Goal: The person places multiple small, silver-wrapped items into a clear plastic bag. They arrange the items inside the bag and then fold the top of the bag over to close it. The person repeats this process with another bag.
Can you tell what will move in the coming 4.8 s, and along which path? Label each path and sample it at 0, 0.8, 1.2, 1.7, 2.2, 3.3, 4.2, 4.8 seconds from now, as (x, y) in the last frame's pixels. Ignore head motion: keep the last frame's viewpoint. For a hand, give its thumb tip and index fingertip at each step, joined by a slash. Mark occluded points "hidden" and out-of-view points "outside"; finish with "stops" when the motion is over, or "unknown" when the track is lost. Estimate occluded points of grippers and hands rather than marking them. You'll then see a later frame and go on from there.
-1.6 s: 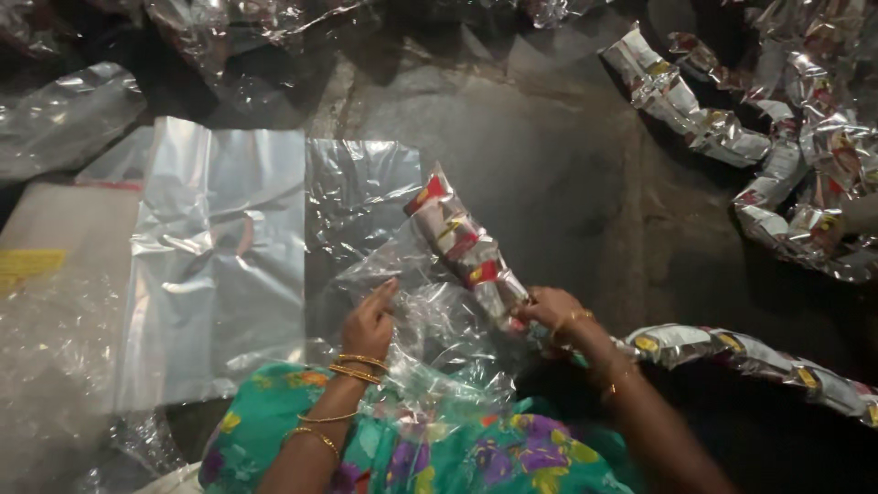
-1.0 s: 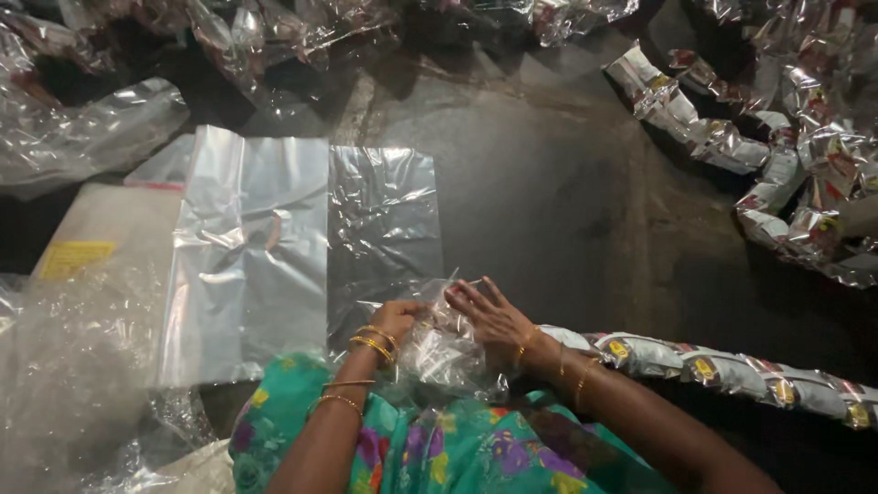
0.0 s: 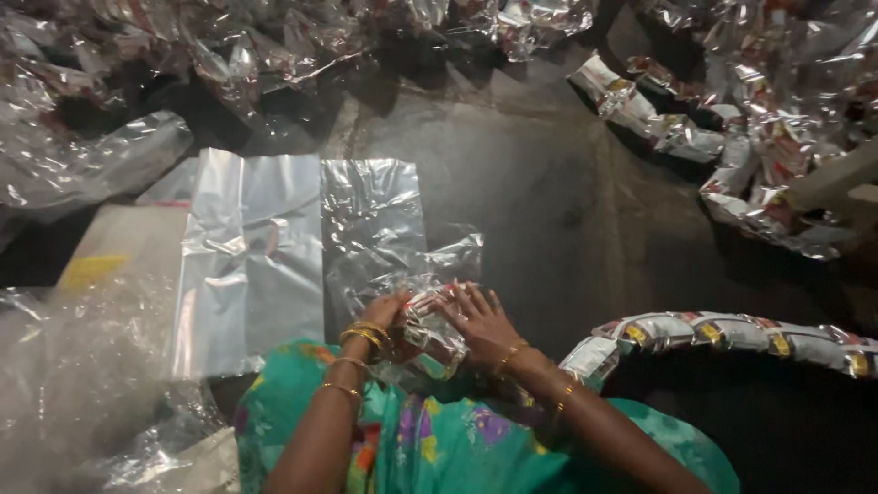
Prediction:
strip of silver snack packets: (583, 364) (595, 348) (638, 379) (631, 376) (642, 352) (571, 356) (569, 348) (529, 334)
clear plastic bag: (425, 302) (432, 305) (490, 274) (507, 252) (531, 269) (430, 293) (429, 272) (416, 248)
left hand: (402, 289)/(408, 295) (378, 286)/(389, 268) (467, 288)/(492, 239) (424, 281)/(436, 232) (503, 354)/(558, 317) (336, 340)/(319, 311) (416, 292)/(402, 284) (396, 291)/(373, 264)
right hand: (453, 362)/(437, 300) (501, 348)/(513, 293) (519, 359)/(528, 321) (503, 351)/(513, 319) (535, 289)/(545, 259) (424, 267)/(436, 251) (509, 377)/(508, 319) (421, 328)/(421, 307)

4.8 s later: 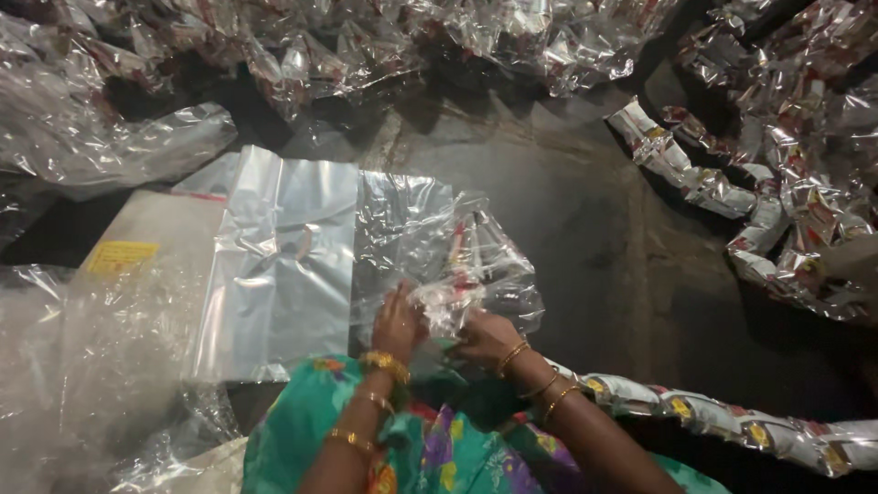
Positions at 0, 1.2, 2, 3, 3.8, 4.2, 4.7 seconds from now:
strip of silver snack packets: (562, 377) (546, 366) (450, 293) (492, 329) (474, 313) (455, 326) (462, 297)
clear plastic bag: (456, 274) (469, 270) (465, 260) (497, 343) (493, 306) (494, 313) (487, 251)
left hand: (431, 316)/(409, 284) (434, 332)/(437, 324) (387, 330)/(389, 315) (471, 478)/(482, 464) (563, 350)/(565, 341) (582, 378)/(584, 373) (447, 276)/(438, 258)
right hand: (453, 356)/(454, 334) (559, 401)/(548, 357) (445, 334)/(451, 292) (421, 398)/(423, 362) (516, 380)/(538, 357) (493, 273)/(527, 259) (556, 391)/(541, 329)

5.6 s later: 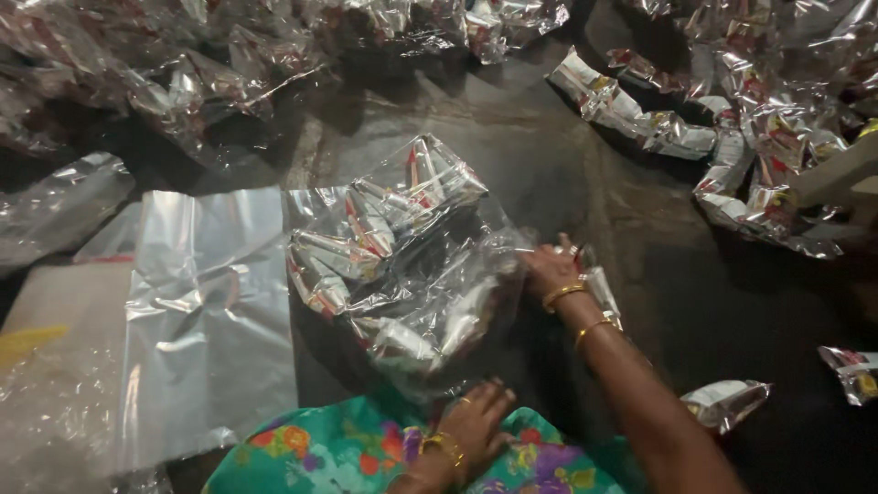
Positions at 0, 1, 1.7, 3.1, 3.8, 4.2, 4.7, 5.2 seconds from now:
strip of silver snack packets: (391, 288) (399, 256) (379, 323) (359, 328) (369, 301) (370, 299) (371, 293) (371, 289)
clear plastic bag: (405, 268) (403, 243) (388, 317) (356, 329) (359, 302) (376, 300) (370, 299) (363, 294)
left hand: (501, 429)/(498, 388) (450, 331)/(446, 319) (524, 420)/(523, 373) (451, 307)/(447, 307) (473, 264)/(474, 266) (520, 297)/(513, 294) (502, 338)/(518, 291) (499, 258)/(501, 269)
right hand: (521, 274)/(516, 264) (471, 324)/(484, 281) (456, 316)/(454, 290) (470, 302)/(504, 285) (488, 357)/(502, 340) (473, 345)/(487, 315) (530, 345)/(545, 355) (526, 323)/(558, 278)

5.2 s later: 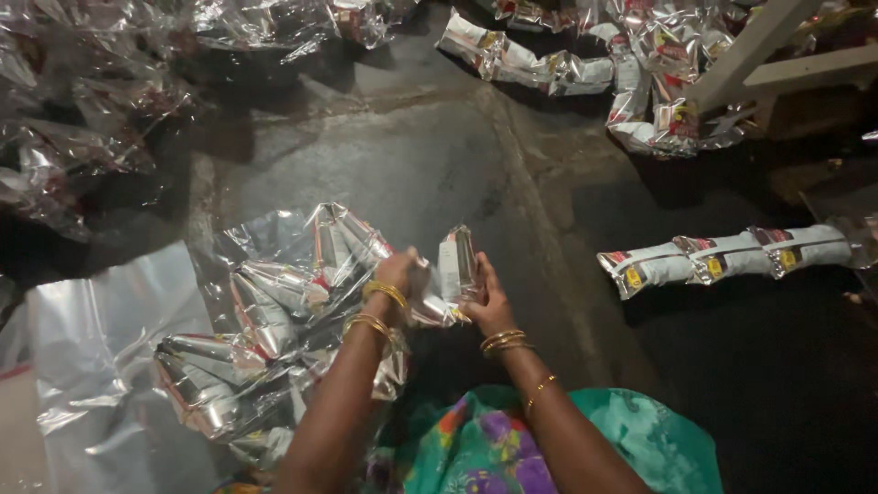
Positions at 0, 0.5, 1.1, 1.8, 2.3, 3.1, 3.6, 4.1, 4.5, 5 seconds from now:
strip of silver snack packets: (295, 322) (298, 329) (331, 336) (316, 349) (395, 382) hidden hidden hidden hidden hidden
clear plastic bag: (288, 329) (298, 335) (332, 340) (321, 352) (396, 382) hidden hidden hidden hidden hidden
clear plastic bag: (258, 240) (258, 240) (258, 240) (258, 240) (258, 240) (285, 316) (280, 310) (272, 324) (296, 353) (291, 371)
strip of silver snack packets: (724, 258) (724, 258) (724, 258) (724, 258) (661, 268) (625, 273) (613, 256) stops
left hand: (417, 251)/(424, 262) (413, 241)/(430, 240) (500, 338)/(503, 332) (284, 414)/(283, 401) (184, 340)/(195, 332) (348, 344)/(318, 333) (307, 364)/(309, 360) (241, 401)/(236, 396) (268, 427)/(268, 419) (231, 468)/(261, 452)
right hand: (460, 308)/(480, 254) (459, 356)/(455, 293) (457, 330)/(468, 324) (506, 325)/(502, 306) unknown

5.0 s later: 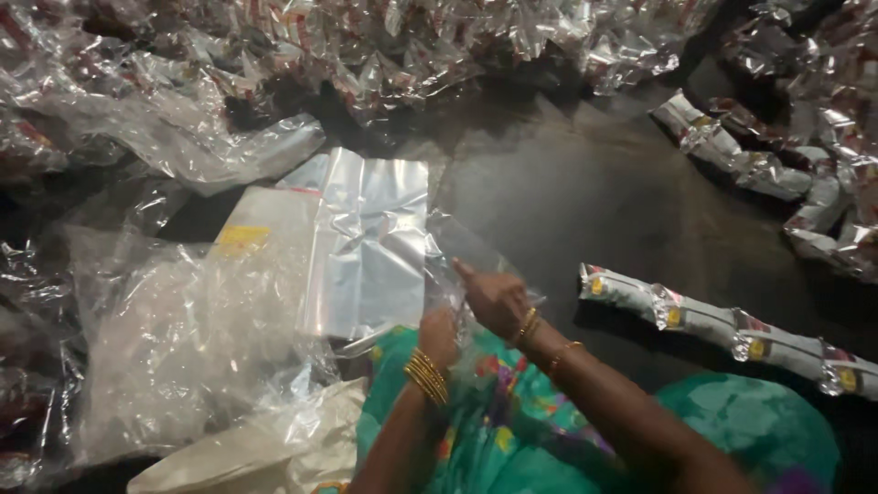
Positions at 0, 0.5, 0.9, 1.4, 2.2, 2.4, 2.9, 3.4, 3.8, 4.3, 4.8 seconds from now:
clear plastic bag: (473, 281) (478, 303) (489, 304) (488, 300) (500, 304) (507, 308) (540, 345) (596, 365) (722, 431) (720, 436) (529, 379)
left hand: (457, 296)/(466, 303) (543, 365)/(531, 353) (557, 355)/(544, 353) (555, 363)/(555, 362) (570, 367)/(557, 360) (572, 366)/(555, 363) (490, 299)/(484, 297) (491, 308)/(488, 301) (608, 389)/(629, 374) (644, 392)/(674, 378) (485, 316)/(489, 309)
right hand: (468, 292)/(454, 266) (575, 355)/(580, 320) (583, 366)/(569, 368) (585, 355)/(568, 362) (584, 357)/(578, 362) (590, 356)/(592, 372) (674, 394)/(675, 383) (788, 400)/(781, 393) outside (680, 467)/(672, 450) (560, 421)/(538, 409)

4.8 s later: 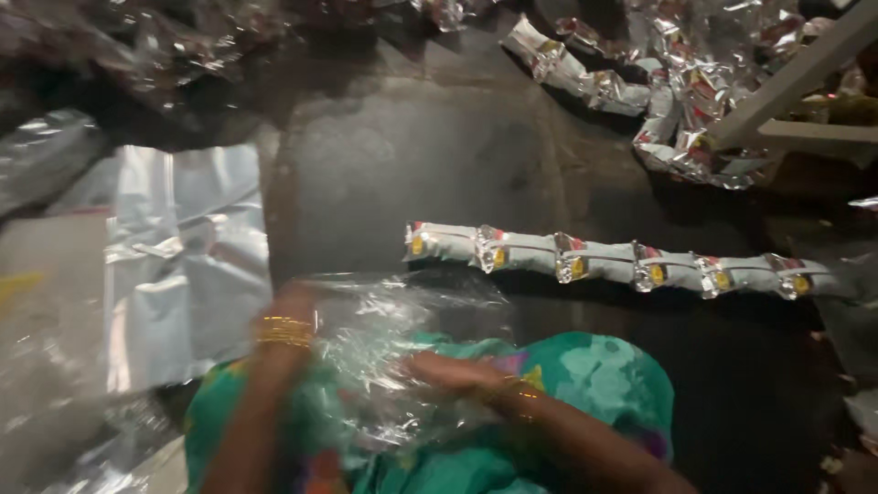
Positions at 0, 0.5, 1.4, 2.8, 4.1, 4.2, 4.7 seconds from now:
clear plastic bag: (398, 357) (420, 346) (386, 342) (440, 247) (375, 254) (391, 256) (396, 264)
strip of silver snack packets: (620, 262) (550, 252) (512, 289) (533, 294) (499, 298) (511, 301) (524, 317)
left hand: (319, 316)/(323, 305) (356, 341)/(365, 339) (338, 297)/(341, 272) (371, 287)/(365, 278) (365, 271)/(360, 267) (363, 270)/(357, 265) (366, 257)/(380, 253)
right hand: (411, 412)/(389, 404) (449, 253)/(455, 225) (376, 281)/(331, 267) (372, 230)/(374, 228) (398, 303)/(399, 251) (435, 330)/(436, 275) (404, 336)/(387, 306)

